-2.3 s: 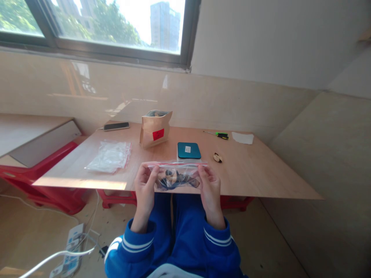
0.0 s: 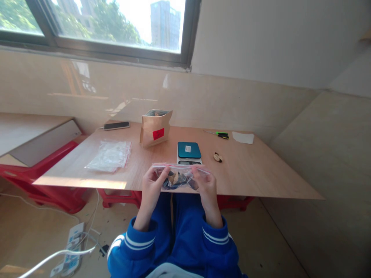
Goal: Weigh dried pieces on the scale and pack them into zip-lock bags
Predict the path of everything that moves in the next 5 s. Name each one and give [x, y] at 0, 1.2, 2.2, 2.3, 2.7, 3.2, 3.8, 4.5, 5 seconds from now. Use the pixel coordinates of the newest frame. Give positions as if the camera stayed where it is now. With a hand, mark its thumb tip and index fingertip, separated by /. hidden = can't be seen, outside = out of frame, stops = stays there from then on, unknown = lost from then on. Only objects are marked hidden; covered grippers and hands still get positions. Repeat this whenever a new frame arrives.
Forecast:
left hand: [169, 168]/[169, 168] [174, 172]/[174, 171] [177, 173]/[177, 173] [178, 173]/[177, 174] [177, 173]/[177, 174] [178, 174]/[178, 174] [173, 173]/[175, 173] [158, 166]/[162, 168] [151, 163]/[161, 164]
right hand: [193, 168]/[190, 169] [184, 171]/[182, 171] [183, 172]/[181, 174] [183, 172]/[181, 173] [182, 172]/[181, 174] [186, 170]/[184, 175] [183, 173]/[180, 176] [184, 175]/[181, 171] [185, 184]/[183, 170]

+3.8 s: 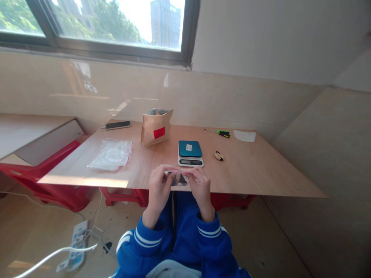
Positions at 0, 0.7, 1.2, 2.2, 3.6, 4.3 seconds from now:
zip-lock bag of dried pieces: [180, 179] [172, 177] [175, 177] [216, 135] stops
kraft paper pouch with red label: [157, 127] [157, 127] [157, 127] [157, 127] [158, 127] [159, 135]
small cluster of pale dried slices: [219, 155] [219, 155] [219, 155] [213, 150] [191, 135] [191, 135]
left hand: [174, 172]/[176, 171] [159, 165]/[163, 167] [153, 161]/[162, 162] [156, 165]/[161, 169] [156, 119]/[159, 117] [162, 142]/[169, 134]
right hand: [185, 172]/[181, 174] [185, 173]/[182, 170] [186, 182]/[184, 168] [209, 151]/[211, 149] [225, 151]/[225, 154] [167, 142]/[165, 142]

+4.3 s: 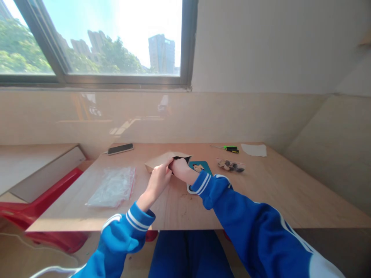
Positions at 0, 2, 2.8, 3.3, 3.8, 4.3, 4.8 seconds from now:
kraft paper pouch with red label: [164, 162] [169, 160] [171, 161] [174, 162] [174, 162] [166, 151] [164, 151]
handful of dark dried slices: hidden [173, 165] [196, 173] stops
left hand: [168, 170]/[176, 159] [163, 165]/[169, 156] [160, 165]/[166, 156] [161, 166]/[166, 158] [162, 167]/[166, 158] [151, 142]/[153, 137] [155, 148]/[137, 136]
right hand: [173, 166]/[170, 166] [175, 164]/[169, 165] [200, 179]/[196, 169] [232, 187]/[229, 184] [230, 188]/[225, 187] stops

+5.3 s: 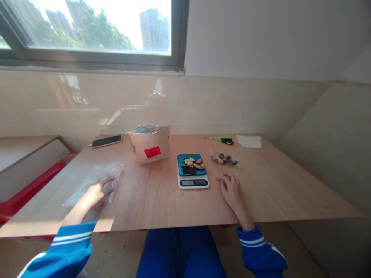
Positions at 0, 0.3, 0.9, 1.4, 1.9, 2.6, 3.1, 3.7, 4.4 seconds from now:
clear zip-lock bag with red seal: [101, 181] [110, 174] [169, 178] [158, 178] [162, 180] [164, 182] [169, 179] [168, 186] [162, 175]
small cluster of pale dried slices: [194, 163] [194, 163] [194, 163] hidden hidden hidden [186, 159] [176, 165] [159, 173]
handful of dark dried slices: [188, 169] [188, 169] [188, 169] [189, 166] [188, 166] [189, 165] [185, 156] [175, 164] [161, 175]
left hand: [116, 183]/[113, 178] [124, 182]/[124, 174] [156, 183]/[156, 181] [151, 179]/[147, 176] [155, 179]/[151, 181] [159, 180]/[156, 182] [164, 175]/[161, 177] [163, 176]/[159, 174] [159, 185]/[159, 174]
right hand: [223, 182]/[218, 180] [212, 183]/[206, 182] [178, 182]/[174, 185] [185, 170]/[185, 158] [185, 172]/[184, 160] [186, 167]/[183, 162] [184, 150]/[182, 150] [160, 175]/[156, 176] [168, 180]/[172, 167]

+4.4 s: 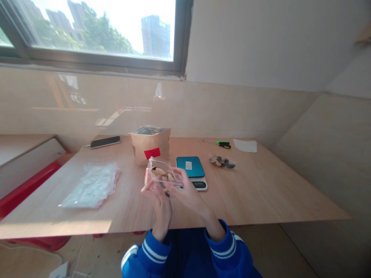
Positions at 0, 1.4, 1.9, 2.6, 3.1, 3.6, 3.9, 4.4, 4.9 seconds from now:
clear zip-lock bag with red seal: [163, 176] [182, 187] [187, 187] [185, 192] [188, 188] [189, 192] [190, 187] [189, 189] [187, 185]
left hand: [160, 186]/[159, 176] [158, 180]/[160, 182] [159, 176]/[164, 180] [162, 180]/[160, 182] [174, 179]/[174, 179] [172, 182]/[171, 177] [173, 178]/[173, 178] [175, 180]/[174, 177] [175, 177]/[175, 178]
right hand: [169, 182]/[172, 168] [210, 179]/[206, 177] [213, 175]/[210, 175] [209, 179]/[206, 183] [203, 177]/[199, 173] [206, 181]/[204, 185] [207, 179]/[205, 183] [207, 177]/[202, 182] [199, 174]/[197, 173]

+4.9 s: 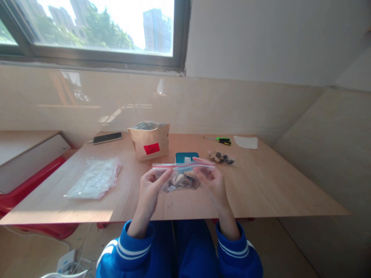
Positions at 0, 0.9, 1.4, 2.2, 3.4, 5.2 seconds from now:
clear zip-lock bag with red seal: [183, 178] [182, 177] [183, 178] [178, 180] [222, 180] [217, 169]
kraft paper pouch with red label: [150, 141] [150, 141] [150, 141] [150, 141] [150, 141] [147, 164]
left hand: [172, 170]/[172, 171] [170, 168]/[169, 170] [175, 172]/[174, 170] [177, 171]/[177, 172] [152, 160]/[158, 160] [155, 171]/[137, 156]
right hand: [195, 168]/[193, 167] [192, 170]/[190, 165] [186, 169]/[186, 169] [182, 169]/[179, 174] [225, 165]/[223, 167] [151, 167]/[146, 169]

